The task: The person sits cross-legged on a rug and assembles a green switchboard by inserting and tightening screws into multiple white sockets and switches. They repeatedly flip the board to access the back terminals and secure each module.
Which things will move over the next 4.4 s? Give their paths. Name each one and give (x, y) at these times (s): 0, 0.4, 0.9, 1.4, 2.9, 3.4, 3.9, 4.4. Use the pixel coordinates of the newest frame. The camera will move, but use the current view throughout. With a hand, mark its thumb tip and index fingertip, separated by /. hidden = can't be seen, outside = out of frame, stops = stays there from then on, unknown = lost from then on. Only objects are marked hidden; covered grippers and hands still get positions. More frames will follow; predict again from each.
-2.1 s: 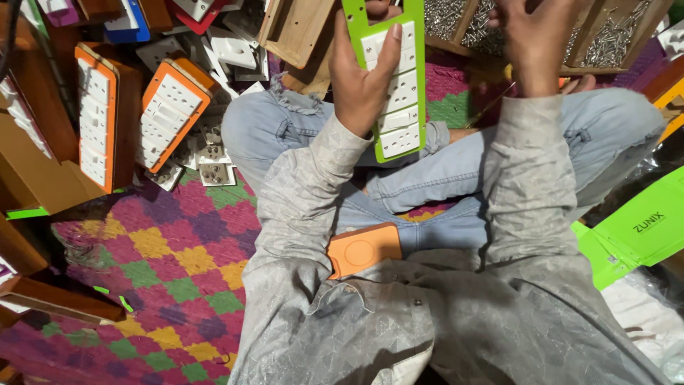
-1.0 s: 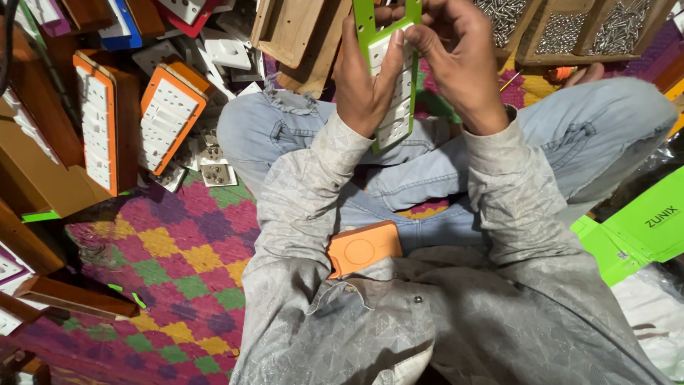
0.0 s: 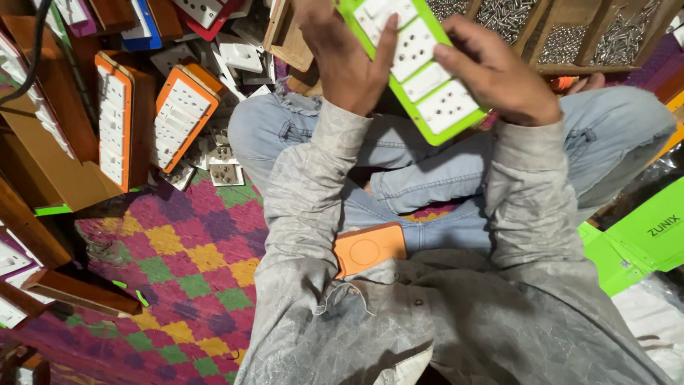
green switchboard plate with white switches and sockets: (410, 56) (489, 101) (461, 83) (480, 39) (363, 37) (375, 23) (381, 28) (380, 26)
left hand: (393, 25)/outside (442, 128)/(434, 50) (444, 91)/(441, 66) (452, 65)/(425, 11) (369, 47)/(359, 5) (332, 16)/(377, 2) (339, 18)/(384, 5) (339, 17)/(382, 4)
right hand: (434, 55)/(423, 50) (509, 65)/(486, 82) (515, 30)/(490, 41) outside unknown

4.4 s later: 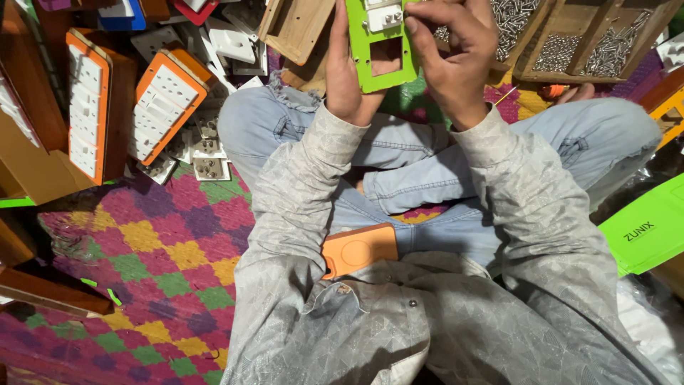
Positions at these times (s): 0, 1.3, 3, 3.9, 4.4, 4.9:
green switchboard plate with white switches and sockets: (381, 21) (370, 19) (326, 60) (358, 27) (355, 42) (351, 39)
left hand: (338, 10)/outside (322, 13)/outside (395, 62)/(403, 38) (423, 41)/(427, 37) (426, 51)/(429, 45) (421, 54)/(421, 50)
right hand: (410, 22)/(416, 9) (382, 54)/(404, 19) unknown

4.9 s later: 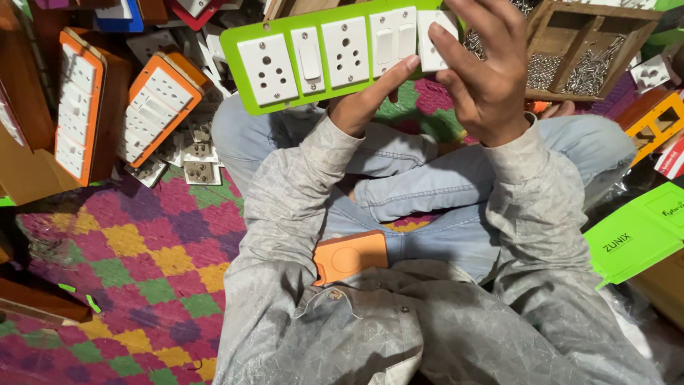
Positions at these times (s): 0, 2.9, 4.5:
green switchboard plate with white switches and sockets: (346, 50) (328, 50) (348, 91)
white five-pin socket module: (436, 40) (425, 49) (436, 78)
left hand: (412, 67)/(413, 64) (402, 85)/(406, 67) (399, 97)/(433, 91)
right hand: (433, 69)/(433, 28) (490, 22)/(489, 15) (458, 58)/(473, 60)

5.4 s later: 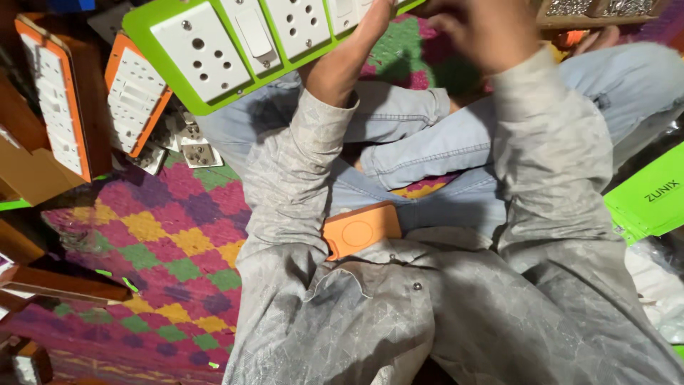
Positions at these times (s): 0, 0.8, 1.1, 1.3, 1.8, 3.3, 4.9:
green switchboard plate with white switches and sockets: (289, 24) (319, 5) (315, 3) (322, 15) (345, 55) (444, 12) (384, 44)
white five-pin socket module: hidden outside outside outside (437, 5) outside outside
left hand: (372, 27)/(382, 5) (404, 35)/outside (392, 31)/(404, 0) (362, 11)/outside (394, 38)/(408, 12) (459, 75)/outside outside

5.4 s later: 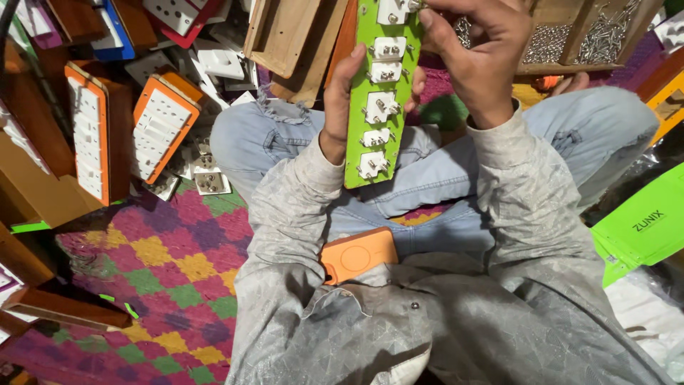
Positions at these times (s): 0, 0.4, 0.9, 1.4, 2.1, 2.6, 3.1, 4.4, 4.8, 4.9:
green switchboard plate with white switches and sockets: (383, 88) (382, 88) (380, 90) (383, 92) (377, 90) (374, 88) (378, 89) (385, 97) (392, 98) (391, 100)
white five-pin socket module: (393, 11) (393, 11) (392, 13) (399, 16) (384, 12) (381, 11) (385, 12) (374, 38) (384, 44) (387, 48)
left hand: (355, 47)/(411, 53) (353, 42)/(413, 50) (351, 44)/(414, 54) (356, 49)/(418, 60) (341, 44)/(412, 52) (340, 42)/(408, 48) (342, 44)/(412, 48) (371, 40)/(378, 36) (384, 48)/(385, 34) (385, 50)/(386, 35)
right hand: (431, 13)/(437, 2) (427, 13)/(435, 3) (430, 17)/(435, 5) (430, 17)/(439, 9) (414, 35)/(429, 17) (418, 35)/(427, 10) (418, 32)/(435, 20) (513, 14)/(528, 19) unknown

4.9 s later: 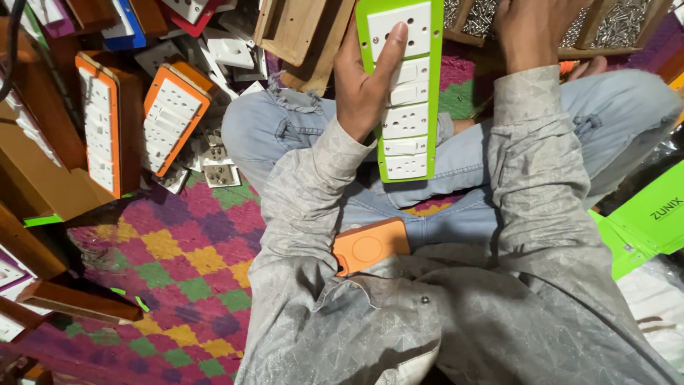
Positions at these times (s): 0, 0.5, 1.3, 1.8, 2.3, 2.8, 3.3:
small silver screw: hidden hidden (418, 25) (416, 21) (423, 19) (429, 17) (436, 15)
left hand: (399, 35)/(399, 20) (404, 36)/(401, 21) (396, 32)/(389, 25) (393, 30)/(382, 21) (405, 36)/(389, 18) stops

